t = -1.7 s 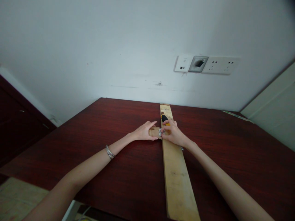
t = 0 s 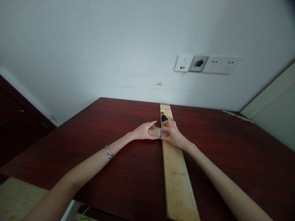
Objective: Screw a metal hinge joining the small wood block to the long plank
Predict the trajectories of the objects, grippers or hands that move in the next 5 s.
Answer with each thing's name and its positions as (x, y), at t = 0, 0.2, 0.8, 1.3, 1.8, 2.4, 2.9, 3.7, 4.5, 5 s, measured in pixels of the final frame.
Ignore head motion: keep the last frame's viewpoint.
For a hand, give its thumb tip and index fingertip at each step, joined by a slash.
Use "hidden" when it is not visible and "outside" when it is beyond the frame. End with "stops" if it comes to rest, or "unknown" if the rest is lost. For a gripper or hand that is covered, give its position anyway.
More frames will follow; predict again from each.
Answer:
yellow and black screwdriver: (166, 124) (166, 124) (166, 124) (168, 126) (180, 115) (171, 106) (169, 108) stops
right hand: (161, 136)/(161, 135) (161, 136)/(161, 135) (169, 124)/(166, 121) (163, 120)/(165, 116) (176, 106)/(176, 95) (171, 106)/(176, 91) (169, 107)/(173, 92) (167, 108)/(170, 94) (166, 109)/(169, 95) (168, 108)/(172, 91)

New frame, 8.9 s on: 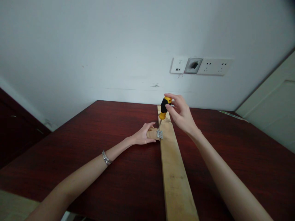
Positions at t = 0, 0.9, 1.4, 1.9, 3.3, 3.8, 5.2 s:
right hand: (167, 107)/(164, 96) (166, 108)/(167, 96) (166, 108)/(167, 97) (164, 109)/(165, 98) (163, 109)/(165, 97) (165, 108)/(165, 97) (168, 106)/(170, 93)

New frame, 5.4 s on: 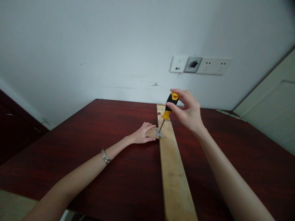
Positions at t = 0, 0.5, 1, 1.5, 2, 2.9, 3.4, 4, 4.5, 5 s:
yellow and black screwdriver: (167, 113) (166, 113) (166, 114) (165, 114) (163, 116) stops
right hand: (168, 104)/(170, 91) (168, 105)/(169, 88) (172, 104)/(171, 87) (164, 107)/(166, 97) (171, 106)/(164, 97) (167, 110)/(161, 97) (166, 109)/(162, 98) (168, 106)/(163, 98) (167, 108)/(162, 97) (165, 112)/(160, 98)

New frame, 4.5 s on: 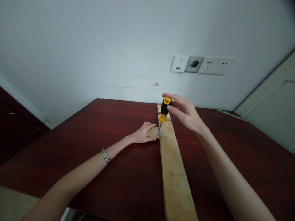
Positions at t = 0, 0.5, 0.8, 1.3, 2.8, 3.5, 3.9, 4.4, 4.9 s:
left hand: (156, 141)/(159, 125) (156, 140)/(158, 125) (156, 140)/(158, 124) (156, 140)/(158, 124) (156, 140)/(158, 133) stops
right hand: (167, 107)/(163, 96) (165, 111)/(161, 97) (162, 113)/(161, 100) (161, 113)/(161, 99) (168, 111)/(163, 97) (165, 109)/(162, 97) (168, 107)/(163, 97) (168, 105)/(162, 99) (164, 109)/(162, 100)

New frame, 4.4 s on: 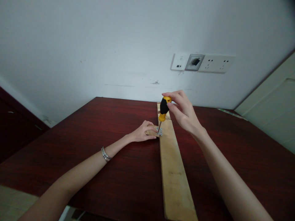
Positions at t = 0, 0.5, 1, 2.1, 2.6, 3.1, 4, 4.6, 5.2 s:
right hand: (168, 103)/(162, 97) (164, 108)/(162, 99) (162, 108)/(162, 94) (167, 103)/(170, 93) (165, 105)/(167, 95) (167, 104)/(168, 94) (167, 105)/(163, 95) (165, 105)/(172, 96) (166, 105)/(167, 95)

